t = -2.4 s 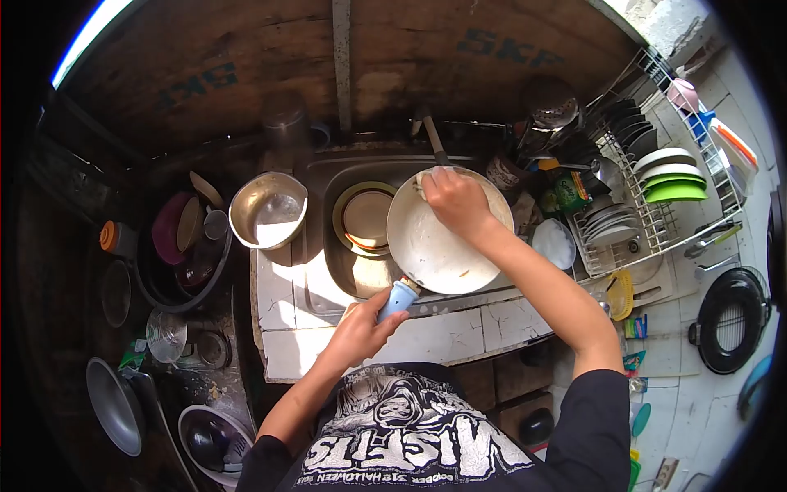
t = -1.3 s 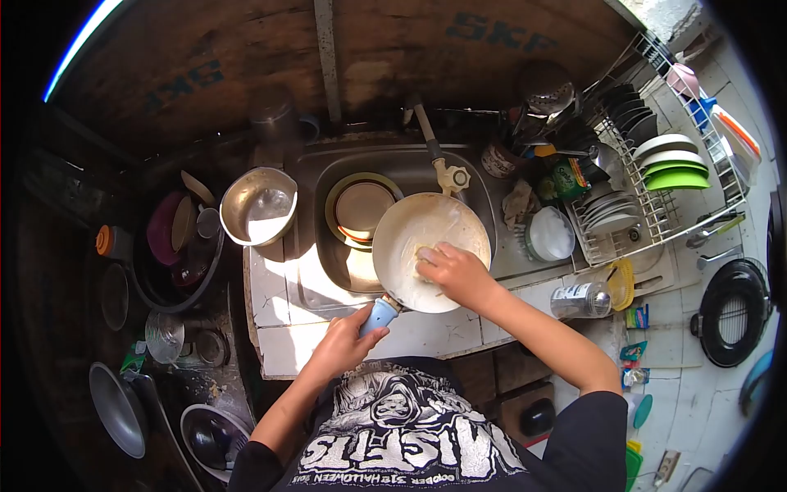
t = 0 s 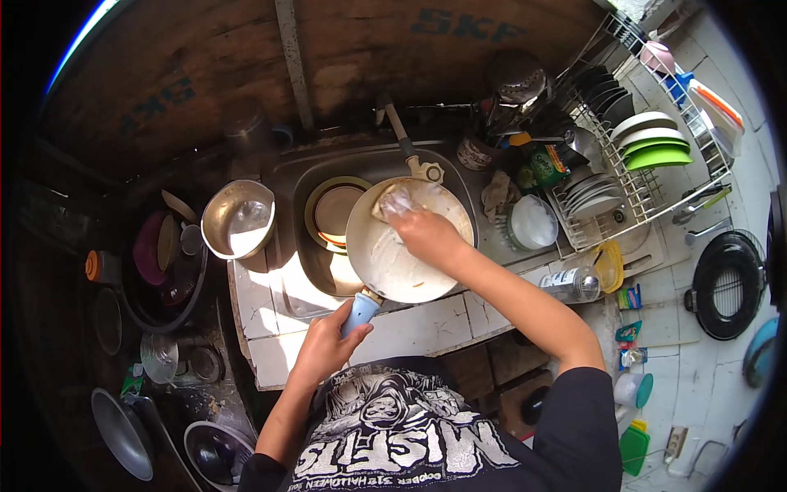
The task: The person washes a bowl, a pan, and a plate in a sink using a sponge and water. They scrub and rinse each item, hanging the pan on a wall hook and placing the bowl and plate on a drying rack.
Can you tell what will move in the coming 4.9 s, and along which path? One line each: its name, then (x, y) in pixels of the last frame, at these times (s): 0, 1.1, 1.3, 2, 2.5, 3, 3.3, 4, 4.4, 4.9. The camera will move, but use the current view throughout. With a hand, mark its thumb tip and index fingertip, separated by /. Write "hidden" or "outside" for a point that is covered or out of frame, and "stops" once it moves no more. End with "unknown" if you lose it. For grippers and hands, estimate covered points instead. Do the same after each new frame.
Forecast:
cream frying pan with blue handle: (409, 242) (411, 241) (414, 249) (409, 261) (365, 253) (362, 251) (365, 246) (381, 245) (373, 242) (383, 235)
soapy yellow sponge: (392, 204) (382, 255) (410, 221) (420, 217) (531, 218) (536, 218) (400, 240) (378, 241) (408, 239) (371, 247)
left hand: (372, 330)/(358, 310) (373, 320)/(364, 293) (373, 326)/(362, 299) (376, 338)/(358, 314) (343, 324)/(331, 309) (344, 322)/(329, 308) (349, 319)/(333, 304) (355, 319)/(339, 296) (350, 321)/(333, 296) (359, 319)/(342, 288)
right hand: (407, 231)/(397, 221) (399, 243)/(396, 238) (419, 217)/(419, 205) (418, 233)/(417, 225) (527, 216)/(532, 208) (534, 210)/(531, 208) (406, 243)/(400, 229) (380, 257)/(375, 250) (409, 257)/(408, 256) (388, 267)/(382, 261)

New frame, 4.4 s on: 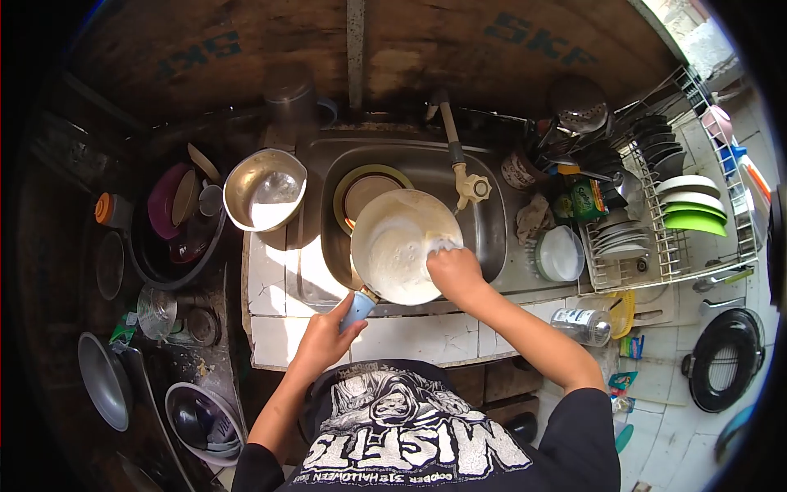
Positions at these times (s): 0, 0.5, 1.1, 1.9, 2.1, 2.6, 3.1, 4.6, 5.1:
cream frying pan with blue handle: (406, 247) (418, 243) (420, 244) (434, 249) (434, 249) (425, 255) (434, 265) (416, 259) (428, 252)
soapy yellow sponge: (440, 250) (401, 250) (440, 211) (453, 228) (419, 264) (410, 233) (462, 229) (389, 264) (388, 277)
left hand: (367, 324)/(352, 294) (375, 324)/(364, 288) (377, 331)/(365, 296) (384, 333)/(376, 295) (385, 332)/(376, 295) (378, 336)/(370, 301) (378, 349)/(373, 311) (371, 329)/(366, 304) (381, 322)/(374, 296)
right hand: (438, 269)/(437, 267) (415, 274)/(410, 267) (449, 230)/(446, 226) (459, 245)/(458, 241) (433, 276)/(431, 270) (430, 254)/(419, 245) (472, 249)/(469, 242) (402, 279)/(392, 268) (410, 293)/(399, 278)

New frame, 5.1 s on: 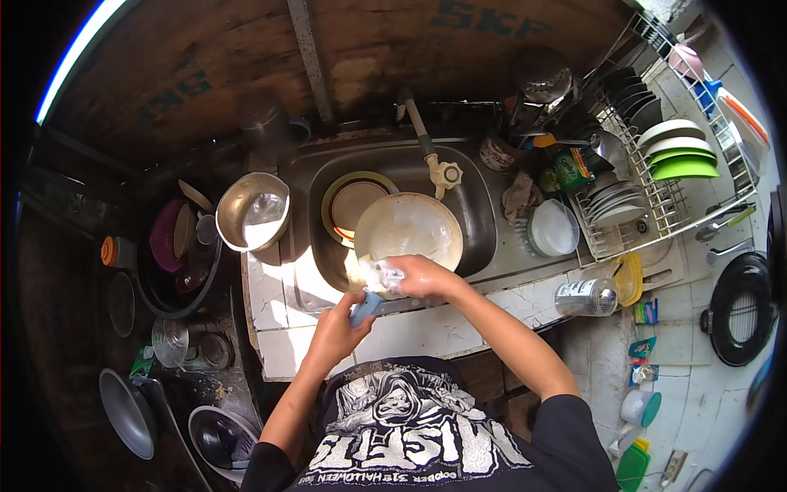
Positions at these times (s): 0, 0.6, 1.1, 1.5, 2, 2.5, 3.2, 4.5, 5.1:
cream frying pan with blue handle: (408, 244) (387, 228) (415, 231) (436, 235) (436, 236) (421, 237) (412, 233) (431, 230) (446, 218)
soapy yellow sponge: (375, 274) (491, 242) (551, 223) (560, 233) stops
left hand: (372, 318)/(362, 294) (360, 302)/(346, 286) (384, 291)/(374, 275) (401, 291)/(392, 275) (405, 289)/(398, 271) (393, 292)/(385, 276) (385, 290)/(377, 274) (396, 282)/(391, 262) (401, 265)/(397, 246)
right hand: (396, 286)/(384, 274) (496, 246)/(497, 232) (547, 227)/(548, 216) (489, 233)/(483, 221) (420, 204)/(420, 198) (424, 184)/(420, 185) (427, 209)/(428, 205) (473, 215)/(474, 215) (491, 211)/(492, 209)

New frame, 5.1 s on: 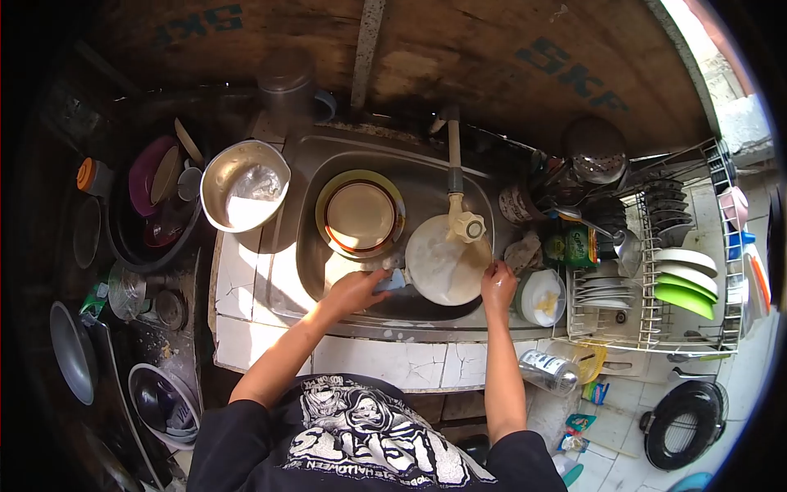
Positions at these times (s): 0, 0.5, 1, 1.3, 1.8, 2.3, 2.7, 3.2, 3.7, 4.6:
cream frying pan with blue handle: (448, 260) (433, 239) (420, 228) (408, 224) (413, 249) (448, 293) (401, 266) (452, 261) (473, 244) (477, 240)
left hand: (387, 296)/(388, 274) (375, 275)/(376, 253) (365, 265)/(365, 243) (359, 268)/(357, 246) (361, 290)/(352, 266) (384, 327)/(378, 306) (341, 307)/(331, 285) (388, 290)/(384, 266) (405, 261)/(406, 240) (414, 247)/(413, 227)
right hand: (493, 266)/(494, 264) (471, 246)/(470, 246) (450, 238)/(451, 233) (436, 228)/(434, 226) (447, 252)/(450, 250) (488, 295)/(491, 296) (444, 267)/(446, 266) (492, 271)/(493, 270) (511, 264)/(515, 261) (510, 263)/(514, 262)

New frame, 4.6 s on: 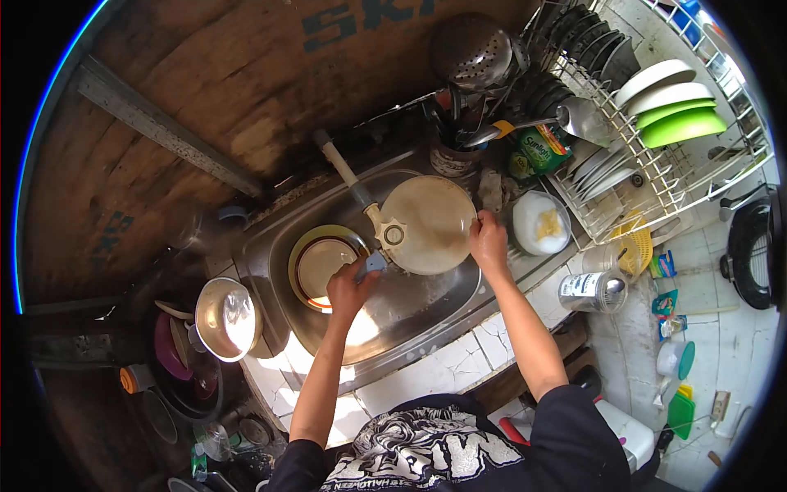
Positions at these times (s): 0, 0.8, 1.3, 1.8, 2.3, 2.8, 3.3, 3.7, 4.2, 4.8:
cream frying pan with blue handle: (427, 225) (341, 274) (372, 292) (396, 286) (402, 285) (409, 271) (408, 245) (363, 268) (400, 277) (470, 210)
left hand: (376, 273)/(364, 257) (300, 315)/(291, 286) (297, 317)/(286, 299) unknown
right hand: (475, 221)/(479, 217) (370, 284)/(371, 281) (414, 292)/(413, 300) (441, 284)/(443, 291) (446, 273)/(452, 279) (454, 244)/(461, 250) (450, 224)/(454, 228) (405, 256)/(405, 259) (447, 247)/(451, 246) (512, 183)/(524, 191)

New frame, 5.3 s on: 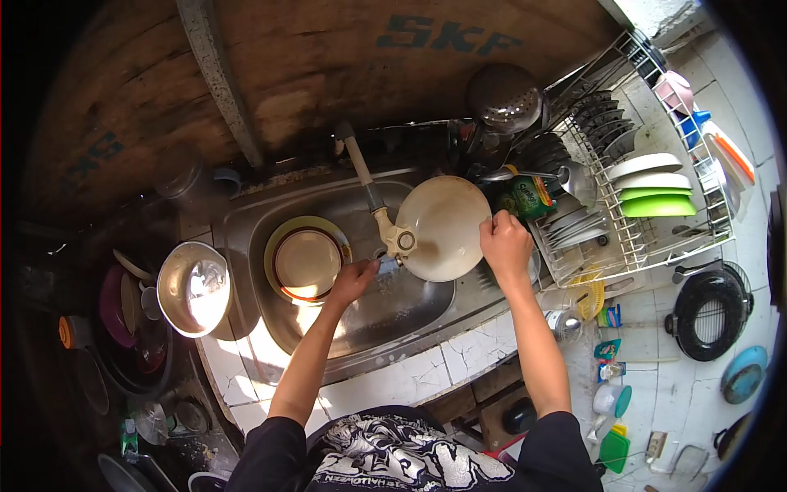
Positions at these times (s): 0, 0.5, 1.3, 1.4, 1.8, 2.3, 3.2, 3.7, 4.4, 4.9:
cream frying pan with blue handle: (443, 229) (352, 284) (359, 310) (382, 314) (397, 363) (389, 400) (375, 284) (376, 257) (388, 279) (435, 285)
left hand: (376, 263)/(370, 272) (292, 331)/(277, 324) (220, 382)/(221, 380) (222, 384)/(224, 385) (268, 404)/(286, 408) (202, 430)/(194, 427) (224, 463)/(201, 453) (245, 468)/(220, 459) (259, 463)/(234, 453) (268, 449)/(244, 435)
right hand: (490, 219)/(498, 226) (387, 291)/(390, 291) (290, 363)/(276, 333) (278, 370)/(252, 338) (290, 375)/(285, 342) (429, 337)/(447, 321) (458, 283)/(444, 279) (458, 261)/(445, 258) (471, 274)/(458, 270) (521, 295)/(505, 288)

